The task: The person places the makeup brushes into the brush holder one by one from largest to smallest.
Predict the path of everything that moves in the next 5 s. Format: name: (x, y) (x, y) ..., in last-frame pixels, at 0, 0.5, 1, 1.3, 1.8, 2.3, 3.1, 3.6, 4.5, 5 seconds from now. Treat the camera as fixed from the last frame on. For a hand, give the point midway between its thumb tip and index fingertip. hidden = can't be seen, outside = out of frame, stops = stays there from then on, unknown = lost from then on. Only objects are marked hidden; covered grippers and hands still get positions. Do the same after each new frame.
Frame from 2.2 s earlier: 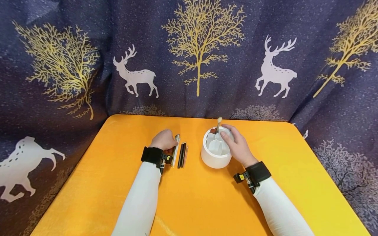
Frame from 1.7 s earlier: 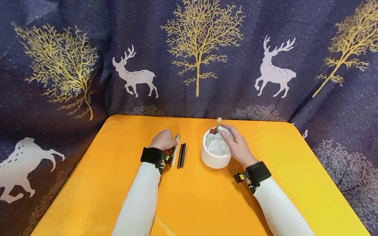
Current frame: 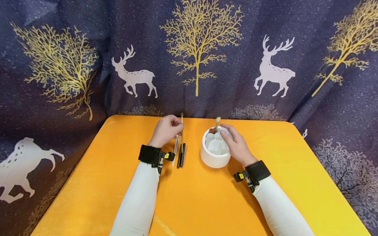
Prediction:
olive-gold makeup brush: (182, 131) (186, 128) (192, 125) (195, 125) (202, 127) (204, 131) (206, 137) stops
left hand: (181, 124) (184, 120) (190, 119) (193, 119) (199, 121) (203, 124) (206, 126) (197, 121) (180, 119) (175, 124)

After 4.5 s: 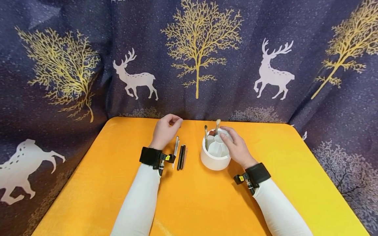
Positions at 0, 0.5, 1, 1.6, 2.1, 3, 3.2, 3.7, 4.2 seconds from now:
left hand: (180, 121) (176, 125) (175, 137) (174, 143) stops

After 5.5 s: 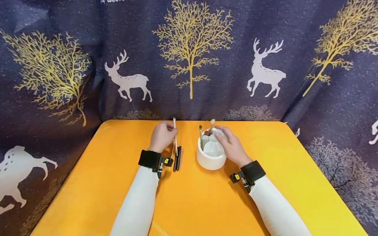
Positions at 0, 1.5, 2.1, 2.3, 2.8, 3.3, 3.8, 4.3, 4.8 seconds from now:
white makeup brush: (175, 136) (187, 126) (194, 127) (195, 128) (199, 131) (201, 137) stops
left hand: (174, 128) (183, 119) (190, 120) (192, 121) (198, 126) (200, 127) (189, 122) (181, 123) (176, 129)

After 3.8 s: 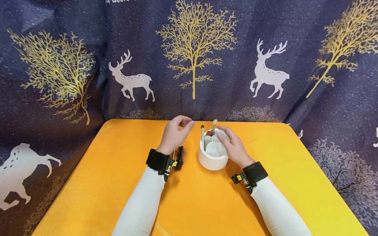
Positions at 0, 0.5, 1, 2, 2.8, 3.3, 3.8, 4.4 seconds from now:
left hand: (192, 122) (183, 123) (178, 129) (174, 143) stops

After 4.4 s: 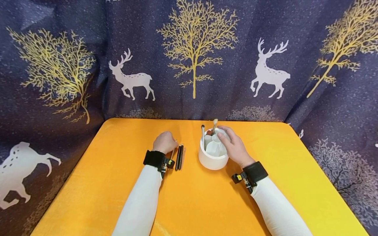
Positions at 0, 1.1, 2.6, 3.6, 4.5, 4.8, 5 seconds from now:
thin pale pink makeup brush: (173, 153) (175, 148) (183, 134) (192, 130) (199, 132) (202, 133) (202, 134)
left hand: (174, 144) (174, 137) (181, 124) (188, 118) (196, 121) (199, 124) (200, 125)

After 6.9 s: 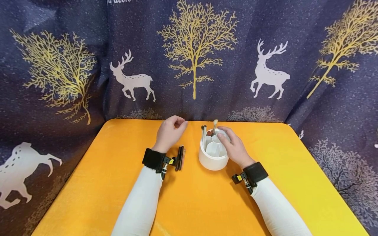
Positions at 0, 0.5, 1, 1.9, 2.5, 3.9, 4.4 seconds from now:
left hand: (185, 123) (181, 132) (178, 144) (179, 149) (179, 150) (180, 152) (180, 153)

